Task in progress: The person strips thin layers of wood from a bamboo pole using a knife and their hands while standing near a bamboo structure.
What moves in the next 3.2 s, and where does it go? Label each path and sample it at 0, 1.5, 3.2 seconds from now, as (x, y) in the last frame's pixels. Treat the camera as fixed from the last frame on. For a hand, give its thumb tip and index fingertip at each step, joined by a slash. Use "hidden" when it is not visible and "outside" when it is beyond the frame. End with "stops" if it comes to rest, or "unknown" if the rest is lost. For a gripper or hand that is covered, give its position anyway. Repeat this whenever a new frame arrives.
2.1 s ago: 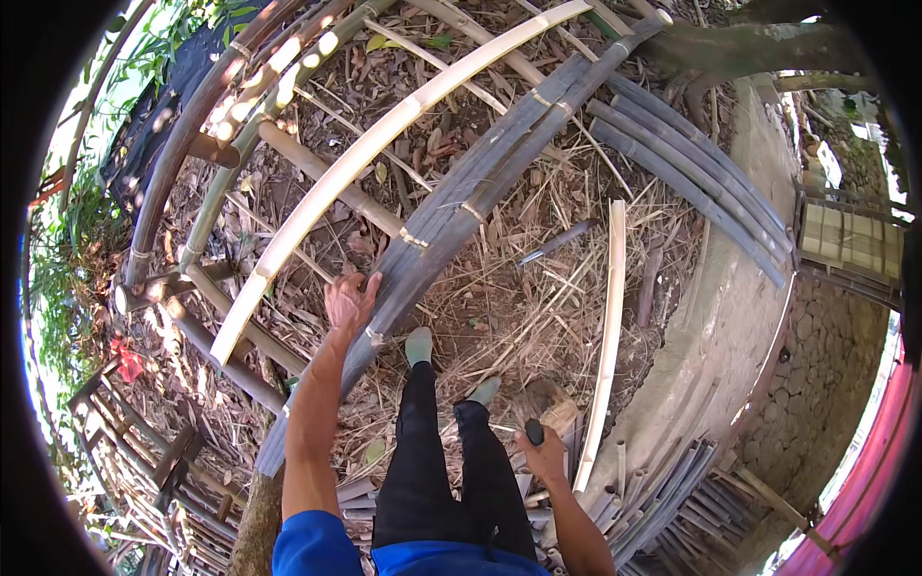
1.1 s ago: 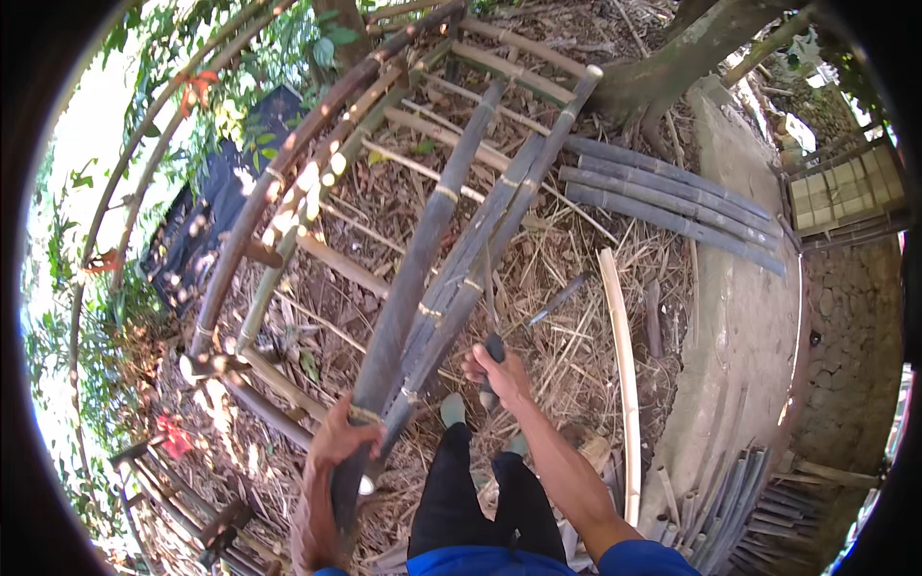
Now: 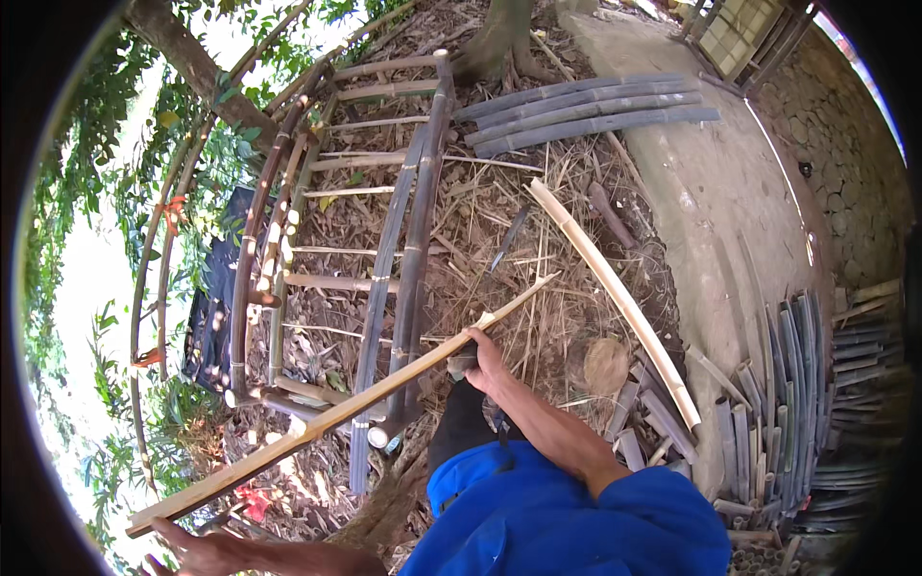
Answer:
long split bamboo slat: (382, 389) (391, 316) hidden
machete with black handle: (464, 360) (441, 218) (570, 368)
left hand: (162, 511)/(145, 526) (310, 455)/(326, 410) unknown
right hand: (463, 329)/(453, 335) (507, 330)/(522, 284) (561, 374)/(575, 367)

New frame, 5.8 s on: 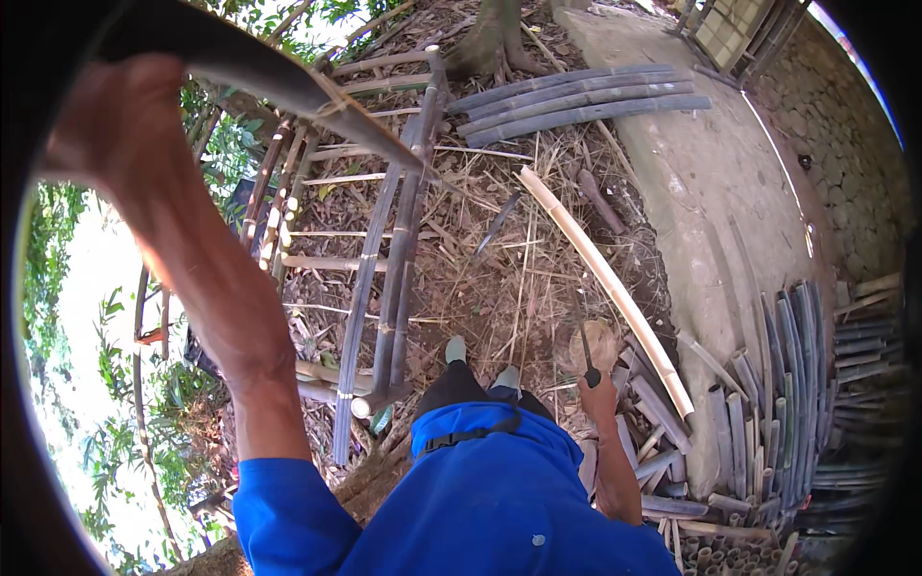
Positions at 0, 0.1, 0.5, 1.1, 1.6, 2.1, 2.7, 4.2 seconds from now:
long split bamboo slat: hidden (338, 87) (461, 58) (487, 102) (501, 110) (504, 112) (524, 89) (550, 26)
machete with black handle: (586, 350) (585, 345) (583, 283) (566, 74) (532, 79) (533, 76) (568, 91) (616, 120)
right hand: (580, 380)/(593, 375) (579, 377)/(593, 371) (572, 330)/(576, 330) (565, 258)/(600, 190) (547, 266)/(586, 192) (548, 262)/(588, 197) (561, 208)/(595, 171) (619, 234)/(644, 199)

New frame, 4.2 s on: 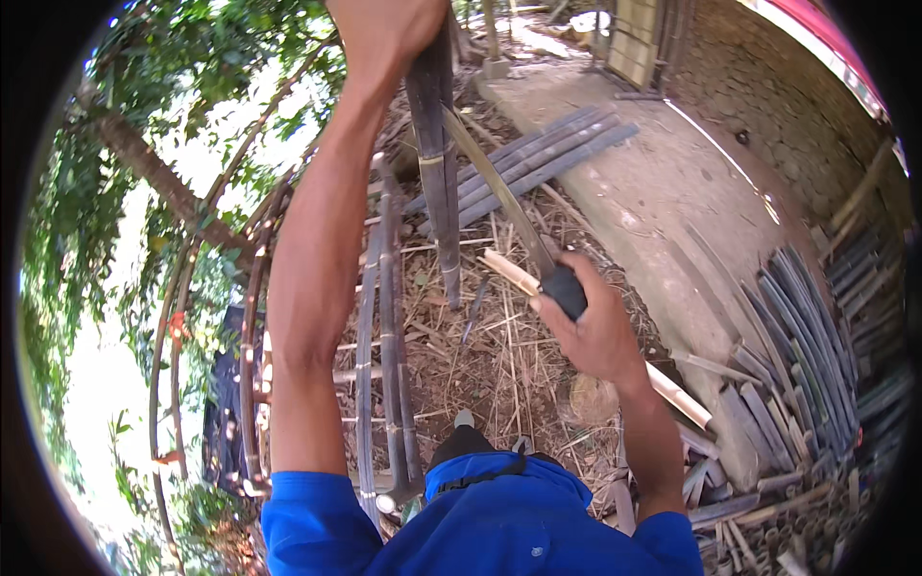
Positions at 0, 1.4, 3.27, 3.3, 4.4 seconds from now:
long split bamboo slat: (435, 158) (366, 223) (320, 266) (350, 244) (404, 210)
machete with black handle: (511, 209) (431, 144) (359, 202) (369, 193) (457, 190)
left hand: outside (363, 189)/(329, 168) (240, 153)/(220, 121) (182, 109)/(185, 89) (439, 89)/(416, 95)
right hand: (538, 299)/(555, 263) (489, 294)/(495, 224) (444, 285)/(442, 233) (443, 285)/(441, 234) (484, 233)/(494, 209)

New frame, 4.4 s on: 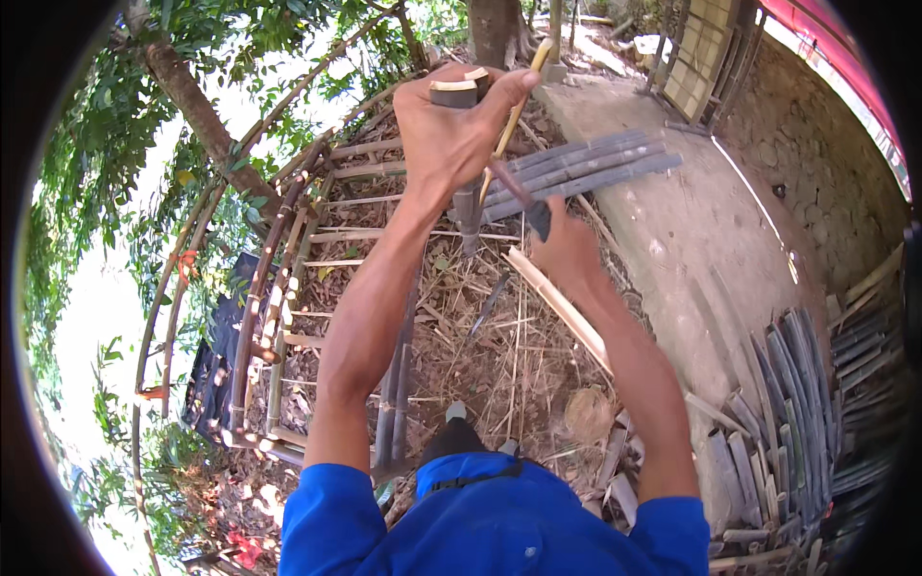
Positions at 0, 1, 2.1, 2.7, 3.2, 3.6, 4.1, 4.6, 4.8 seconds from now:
long split bamboo slat: (468, 194) (610, 208) (653, 237) (609, 253) (630, 239) (677, 209) (467, 148) (418, 214) (417, 224)
machete with black handle: (511, 184) (685, 206) (673, 228) (588, 306) (591, 265) (613, 263) (574, 407) (579, 342) (555, 310)
left hand: (536, 80)/(505, 80) (617, 189)/(623, 143) (636, 206)/(661, 152) (636, 190)/(615, 189) (685, 222)/(686, 201) (712, 218)/(713, 204) (454, 9)/(435, 18) outside (327, 11)/(337, 22)
right hand: (529, 233)/(544, 212) (650, 336)/(679, 282) (636, 342)/(675, 294) (577, 320)/(593, 303) (579, 297)/(589, 281) (605, 297)/(625, 282) (556, 417)/(570, 397) (561, 380)/(576, 355) (539, 344)/(552, 315)

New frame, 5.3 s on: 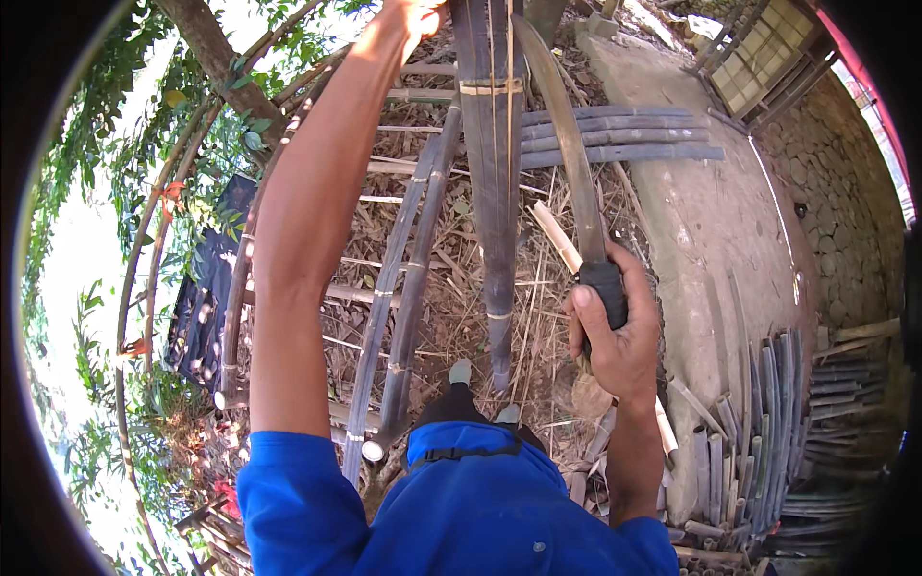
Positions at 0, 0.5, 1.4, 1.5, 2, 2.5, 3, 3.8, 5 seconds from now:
long split bamboo slat: (496, 180) (499, 159) (490, 190) (488, 189) (465, 207) (480, 212) (489, 209) (521, 248) (518, 251)
machete with black handle: (573, 166) (568, 147) (510, 201) (506, 201) (498, 213) (513, 249) (532, 190) (528, 337) (515, 375)
left hand: outside outside (505, 39)/(499, 35) (503, 50)/(500, 56) (485, 48)/(478, 65) (511, 42)/(505, 53) (526, 47)/(506, 57) (533, 234)/(526, 227) (554, 232)/(545, 230)
right hand: (581, 287)/(594, 248) (577, 248)/(585, 220) (519, 243)/(522, 226) (518, 245)/(522, 228) (509, 248)/(517, 223) (523, 285)/(533, 264) (529, 271)/(533, 257) (532, 362)/(534, 356) (529, 391)/(534, 382)

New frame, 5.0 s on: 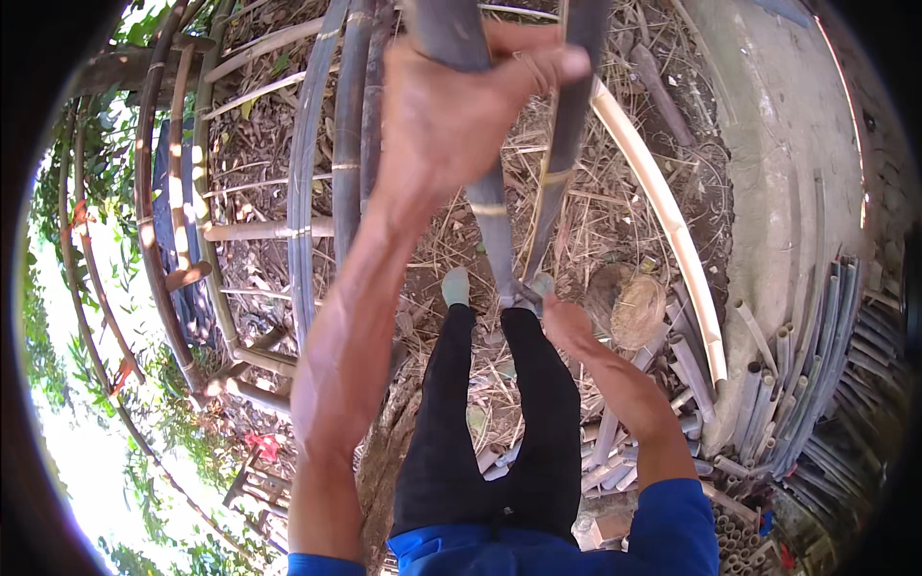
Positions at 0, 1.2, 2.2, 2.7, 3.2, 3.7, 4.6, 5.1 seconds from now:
long split bamboo slat: (475, 144) hidden hidden hidden (491, 13) (516, 146) (309, 145) (171, 168)
machete with black handle: (527, 297) hidden hidden hidden hidden (635, 74) (564, 75) (500, 128)

